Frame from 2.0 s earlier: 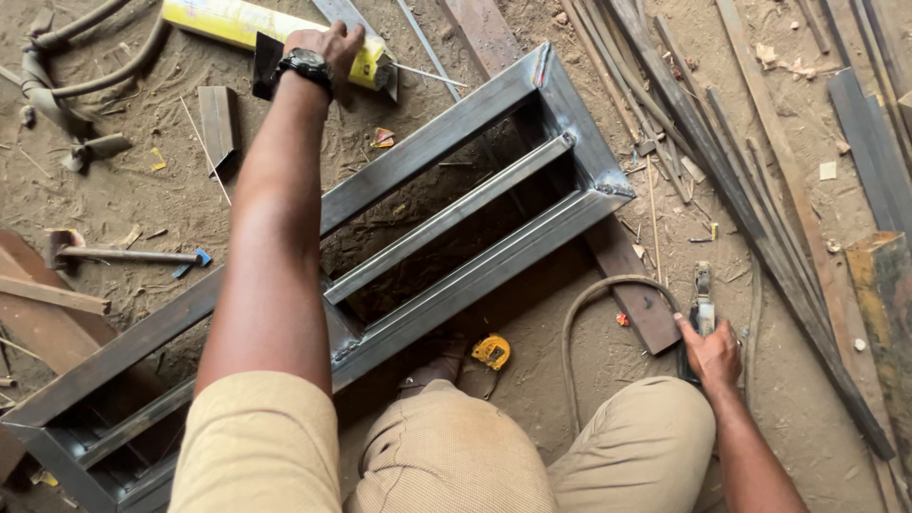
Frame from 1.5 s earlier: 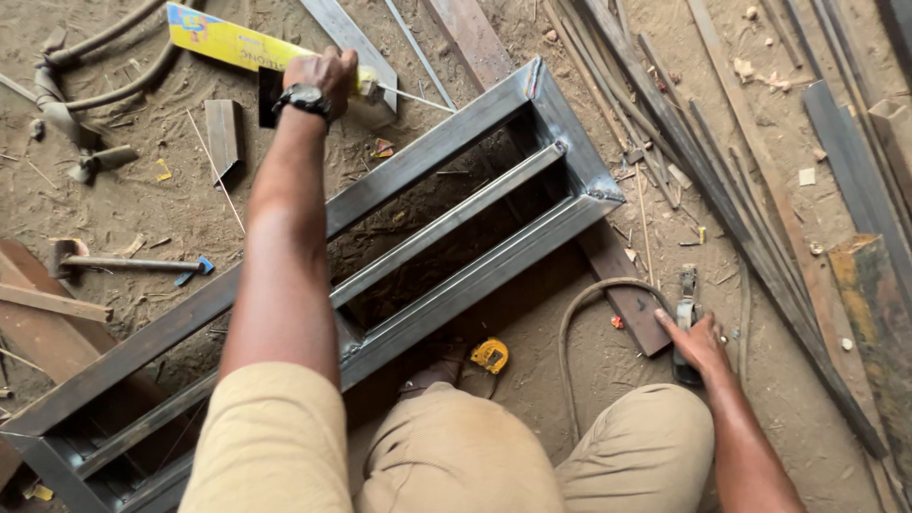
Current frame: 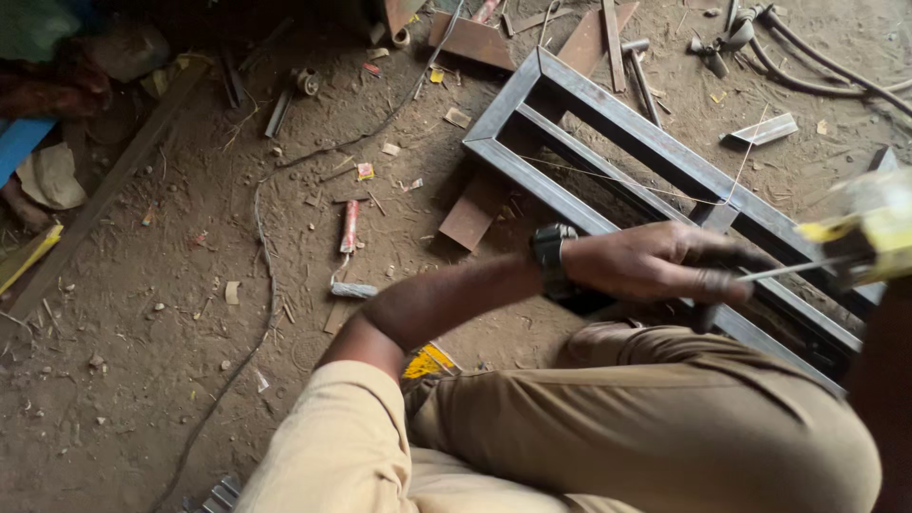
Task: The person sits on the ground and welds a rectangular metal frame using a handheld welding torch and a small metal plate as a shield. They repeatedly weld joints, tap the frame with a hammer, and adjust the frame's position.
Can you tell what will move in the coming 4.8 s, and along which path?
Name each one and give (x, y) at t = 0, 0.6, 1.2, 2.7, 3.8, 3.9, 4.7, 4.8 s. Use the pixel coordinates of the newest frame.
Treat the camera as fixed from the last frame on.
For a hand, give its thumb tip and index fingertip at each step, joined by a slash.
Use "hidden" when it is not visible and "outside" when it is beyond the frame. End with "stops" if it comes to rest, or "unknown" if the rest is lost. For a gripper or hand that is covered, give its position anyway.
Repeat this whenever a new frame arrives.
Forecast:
yellow box of welding electrodes: (876, 228) outside outside (475, 119) (515, 71) stops
black rectangular welding shield plate: (598, 292) (486, 169) (477, 194) (413, 330) hidden hidden hidden hidden
welding electrode holder with cable: hidden hidden hidden hidden (866, 462) (888, 463) (883, 417) (872, 413)
left hand: (739, 300)/(785, 268) (463, 115)/(516, 95) (462, 98)/(502, 97) (399, 268)/(415, 271) (443, 225)/(439, 232) (445, 263)/(443, 259) (525, 242)/(516, 243) (535, 233)/(526, 235)
right hand: (850, 206)/(839, 193) outside outside (447, 105)/(461, 101) (861, 434)/(886, 462) (840, 454)/(867, 493) (868, 406)/(865, 460) (841, 414)/(865, 457)

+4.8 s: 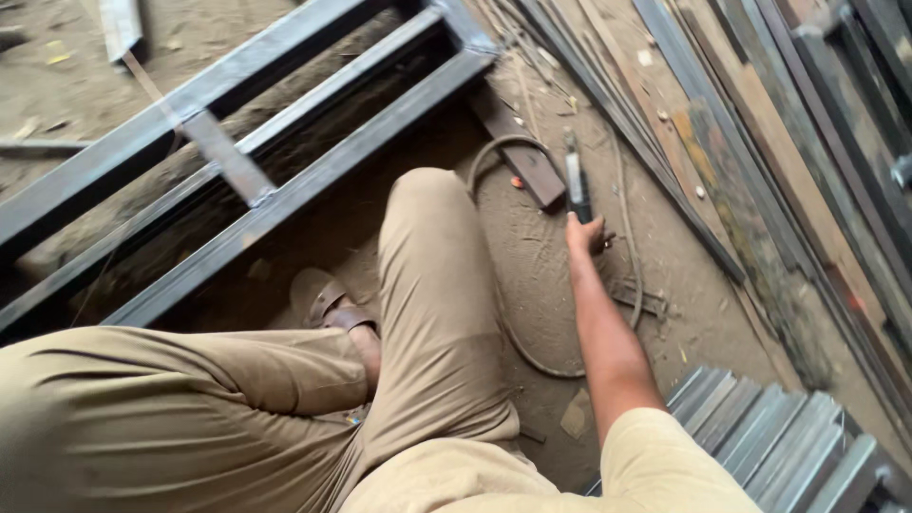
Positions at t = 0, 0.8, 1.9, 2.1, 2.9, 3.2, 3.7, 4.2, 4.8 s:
black rectangular welding shield plate: hidden outside (284, 283) (281, 281) (205, 249) (105, 243) (110, 182) (300, 246) (340, 244)
welding electrode holder with cable: (577, 185) (640, 195) (447, 246) (451, 245) (455, 253) (476, 257) (446, 284) (449, 293) (433, 313)
thin welding electrode rod: hidden outside (295, 197) (292, 197) (353, 175) (356, 141) (342, 207) (361, 230) (377, 266)
left hand: (293, 396)/(290, 402) outside (318, 198)/(304, 193) (319, 202)/(307, 196) (135, 151)/(154, 143) outside/(20, 227) (68, 219)/(84, 204) (278, 284)/(271, 271) (313, 277)/(302, 258)
right hand: (570, 209)/(603, 213) (622, 217)/(633, 192) (446, 270)/(443, 259) (449, 269)/(446, 260) (472, 263)/(442, 251) (475, 295)/(468, 256) (428, 353)/(468, 268) (437, 360)/(473, 276) (431, 377)/(456, 297)

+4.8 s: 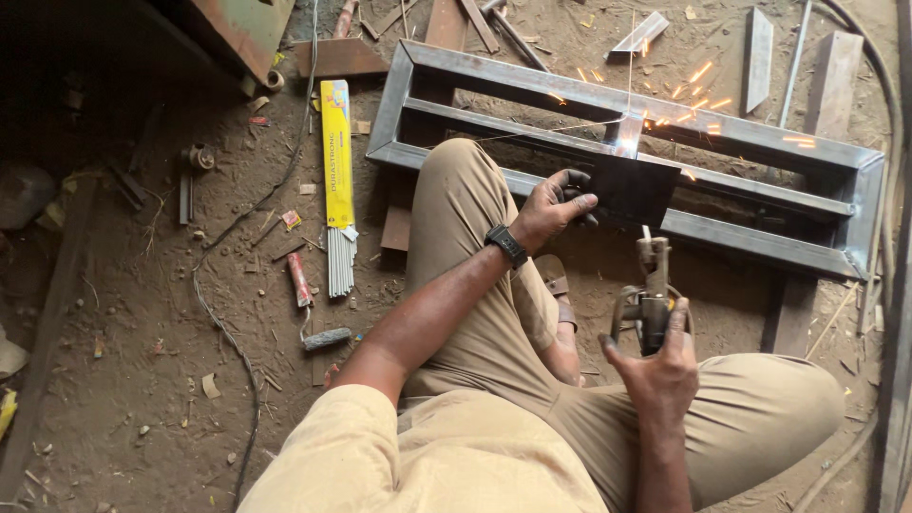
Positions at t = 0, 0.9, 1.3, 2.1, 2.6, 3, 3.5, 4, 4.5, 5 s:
black rectangular welding shield plate: (633, 192) (646, 142) (585, 98) (645, 147) (643, 158) (640, 163) (642, 159) (558, 114) (613, 148) (644, 178)
welding electrode holder with cable: (654, 296) (719, 268) (653, 286) (645, 285) (647, 291) (646, 290) (665, 293) (664, 296) stops
thin welding electrode rod: (644, 228) (702, 179) (642, 168) (634, 202) (636, 212) (634, 214) (654, 210) (645, 189) (644, 199) (661, 232)
left hand: (593, 199)/(592, 183) (599, 180)/(594, 157) (567, 139)/(555, 123) (600, 173)/(596, 151) (602, 185)/(602, 168) (601, 188)/(598, 168) (602, 181)/(596, 162) (548, 157)/(533, 141) (576, 182)/(570, 161) (602, 202)/(603, 184)
right hand: (604, 342)/(690, 299) (667, 302)/(705, 285) (609, 322)/(657, 305) (605, 322)/(651, 305) (604, 327)/(657, 306) (606, 329)/(655, 308) (617, 330)/(668, 310) stops

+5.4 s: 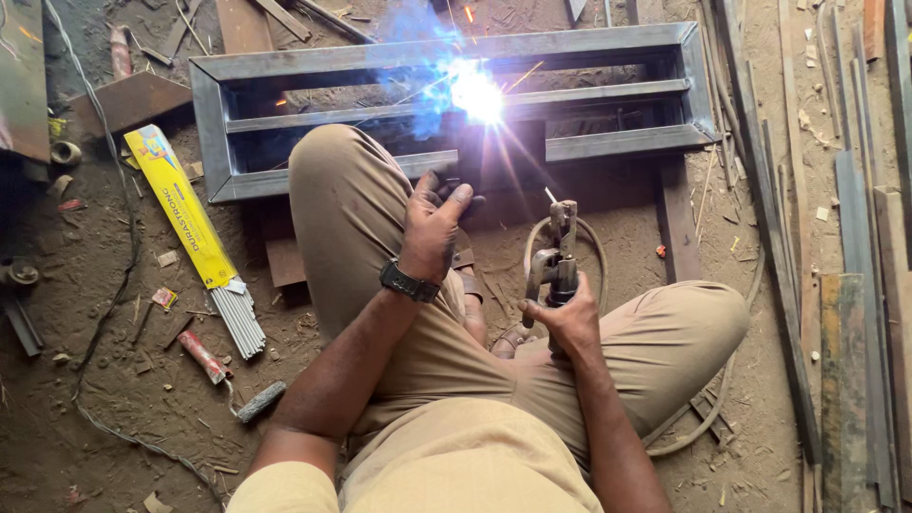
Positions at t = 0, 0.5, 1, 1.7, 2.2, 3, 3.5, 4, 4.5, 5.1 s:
black rectangular welding shield plate: (502, 154) (495, 153) (410, 118) (496, 148) (499, 158) (416, 109) (461, 124) (496, 151) (502, 154) (418, 117)
thin welding electrode rod: (549, 192) (540, 190) (521, 154) (535, 188) (548, 188) (527, 143) (518, 151) (530, 188) (538, 192) (523, 153)
left hand: (467, 188)/(464, 166) (462, 187)/(458, 165) (412, 172)/(391, 154) (466, 189)/(462, 165) (469, 192)/(466, 171) (417, 167)/(400, 148) (439, 175)/(428, 153) (464, 192)/(460, 167) (468, 192)/(467, 165) (418, 169)/(402, 148)

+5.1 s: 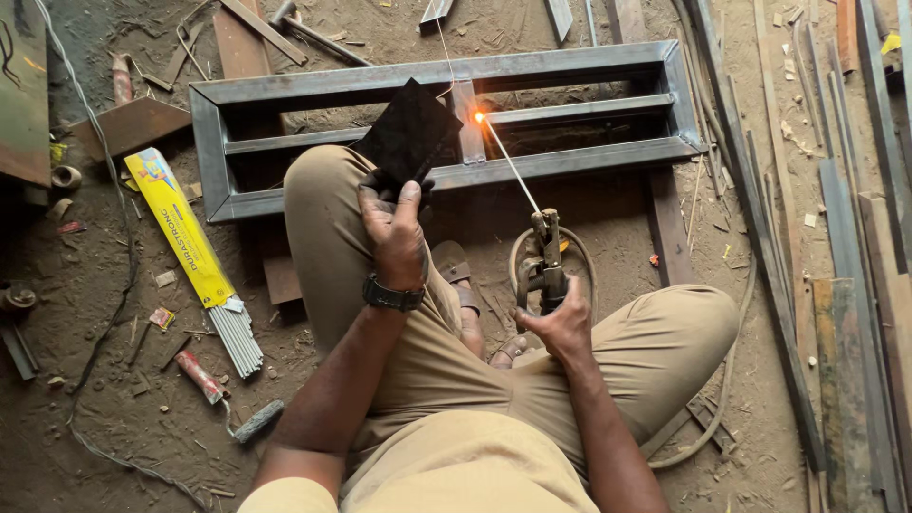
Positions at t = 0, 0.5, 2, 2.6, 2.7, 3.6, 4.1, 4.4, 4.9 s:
black rectangular welding shield plate: (409, 134) (487, 163) (411, 142) (494, 173) (494, 174) (421, 146) (486, 168) (486, 169) (398, 141)
thin welding electrode rod: (513, 167) (526, 200) (513, 167) (532, 206) (532, 206) (504, 170) (526, 207) (525, 205) (505, 168)
left hand: (410, 184)/(394, 164) (455, 202)/(452, 177) (411, 189)/(398, 171) (462, 209)/(460, 185) (462, 209)/(460, 186) (412, 194)/(399, 173) (453, 209)/(450, 182) (453, 209)/(452, 182) (402, 194)/(383, 172)

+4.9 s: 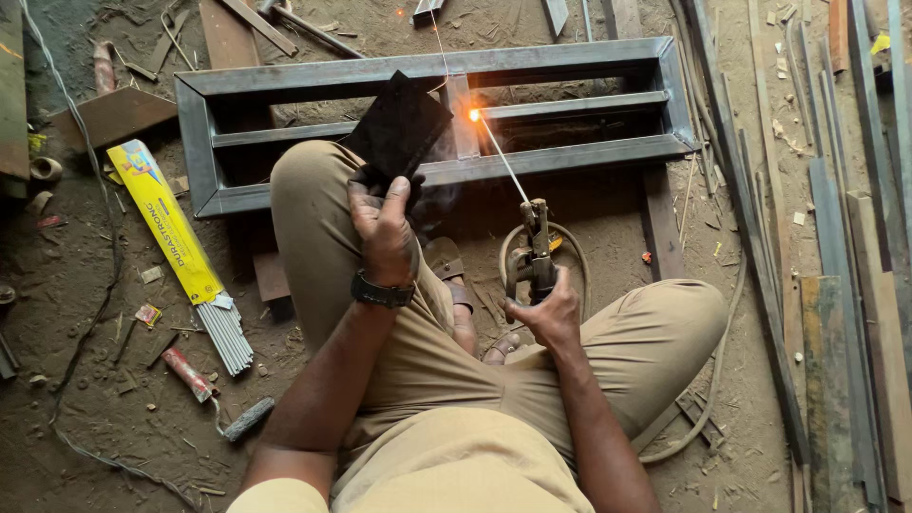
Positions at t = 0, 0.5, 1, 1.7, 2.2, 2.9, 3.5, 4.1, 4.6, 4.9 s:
black rectangular welding shield plate: (398, 125) (476, 152) (485, 162) (427, 133) (490, 161) (479, 152) (398, 127) (491, 165) (470, 157) (259, 223)
welding electrode holder with cable: (539, 255) (537, 253) (539, 253) (541, 256) (542, 256) (548, 254) (547, 253) (544, 248) (569, 284) (576, 283)
thin welding electrode rod: (503, 160) (516, 191) (521, 196) (504, 161) (525, 199) (529, 182) (511, 159) (537, 171) (558, 181) (554, 163)
left hand: (399, 180)/(381, 157) (444, 198)/(440, 171) (455, 202)/(449, 189) (414, 182)/(401, 158) (456, 199)/(452, 172) (442, 194)/(434, 166) (405, 185)/(382, 161) (454, 206)/(452, 180) (461, 219)/(450, 181) (278, 264)/(276, 247)
right hand: (507, 301)/(546, 270) (504, 300)/(540, 273) (503, 300)/(528, 269) (505, 303)/(543, 271) (507, 303)/(540, 271) (506, 299)/(544, 269) (508, 301)/(543, 269) (510, 297)/(545, 264) (524, 314)/(562, 292) (530, 312)/(567, 289)

